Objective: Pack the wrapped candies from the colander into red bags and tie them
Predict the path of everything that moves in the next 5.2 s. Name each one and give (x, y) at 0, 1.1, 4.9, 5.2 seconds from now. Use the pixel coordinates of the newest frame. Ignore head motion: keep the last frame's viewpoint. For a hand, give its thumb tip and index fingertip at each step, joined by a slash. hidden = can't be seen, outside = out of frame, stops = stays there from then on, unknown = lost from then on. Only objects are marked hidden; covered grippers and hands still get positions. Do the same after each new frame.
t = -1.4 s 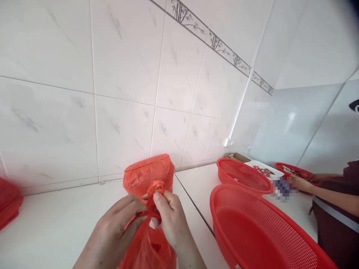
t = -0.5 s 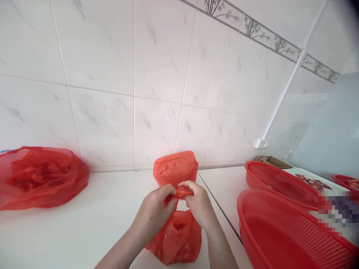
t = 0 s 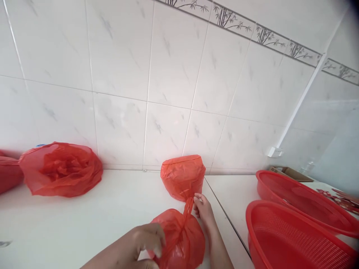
red plastic bag: (178, 239) (62, 221) outside outside
red plastic bag: hidden hidden (163, 223) (168, 228)
left hand: (150, 267)/(152, 268) (70, 211)/(84, 193) (137, 194)/(139, 182) (153, 237)/(165, 219)
right hand: (194, 198)/(192, 196) (198, 199)/(196, 199) (203, 204)/(199, 200) (176, 215)/(181, 199)

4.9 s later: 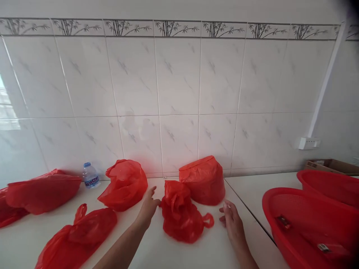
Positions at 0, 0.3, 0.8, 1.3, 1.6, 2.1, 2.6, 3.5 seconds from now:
red plastic bag: (188, 224) (193, 229) (189, 212) (188, 207) (188, 208) (184, 210) (181, 232) (199, 226)
red plastic bag: (175, 203) (171, 202) (155, 196) (148, 192) stops
crumpled red plastic bag: (176, 191) (172, 188) (162, 183) hidden hidden hidden hidden hidden
left hand: (162, 198)/(162, 187) (181, 237)/(189, 220) (146, 196)/(148, 186) (180, 211)/(186, 215) (184, 213)/(189, 212) (166, 205)/(161, 200) (153, 194)/(156, 197) (188, 234)/(199, 240)
right hand: (225, 205)/(222, 202) (200, 216)/(203, 202) (211, 223)/(204, 214) (234, 205)/(223, 200) (195, 220)/(195, 214) (202, 225)/(193, 224) (200, 220)/(202, 225) (192, 239)/(189, 246)

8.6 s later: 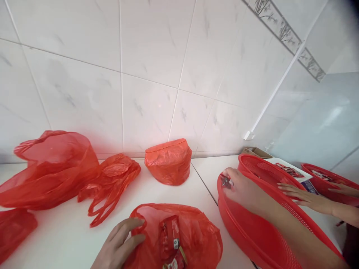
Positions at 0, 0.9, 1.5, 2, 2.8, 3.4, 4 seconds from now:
red plastic bag: (175, 235) (173, 248) (180, 246) (159, 242) (171, 236) (182, 231) (184, 220)
small dark wrapped candy: (226, 181) (168, 253) hidden hidden hidden hidden hidden
left hand: (145, 256)/(144, 241) (113, 255)/(126, 260) (136, 190)/(134, 189) (163, 187)/(169, 180) (169, 187)/(171, 192) (171, 215)/(171, 223) (180, 243)/(184, 198)
right hand: (236, 188)/(233, 187) (220, 233)/(224, 243) (237, 175)/(237, 177) (161, 208)/(160, 185) (176, 193)/(176, 191) (189, 179)/(182, 175) (193, 181)/(193, 191)

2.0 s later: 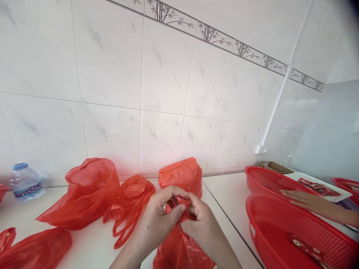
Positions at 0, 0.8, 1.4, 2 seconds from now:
red plastic bag: (181, 248) (190, 246) (199, 247) (201, 241)
left hand: (179, 202)/(185, 195) (184, 203)/(186, 207) (188, 232)/(189, 239) (200, 268)/(199, 217)
right hand: (179, 221)/(177, 201) (191, 208)/(191, 206) (202, 196)/(195, 193) (207, 200)/(208, 211)

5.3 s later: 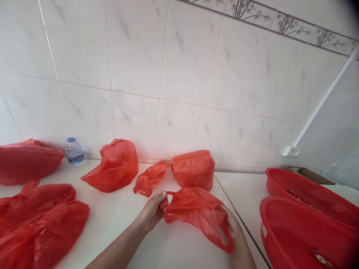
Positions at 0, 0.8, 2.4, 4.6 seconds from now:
red plastic bag: (197, 211) (190, 210) (187, 229) (218, 253)
left hand: (169, 192)/(166, 201) (174, 201)/(172, 210) (172, 222)/(183, 216) (182, 244)/(185, 218)
right hand: (219, 201)/(214, 206) (227, 198)/(228, 199) (207, 256)/(193, 253) outside

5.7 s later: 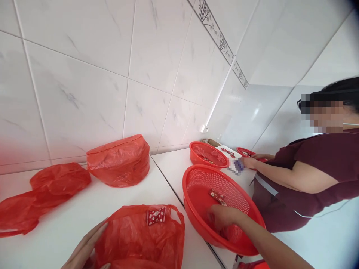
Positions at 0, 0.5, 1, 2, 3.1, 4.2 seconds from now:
red plastic bag: hidden hidden (144, 240) (141, 251) (118, 203) (104, 242)
handful of dark red patterned candies: (218, 198) (211, 189) (202, 179) (137, 250) hidden hidden

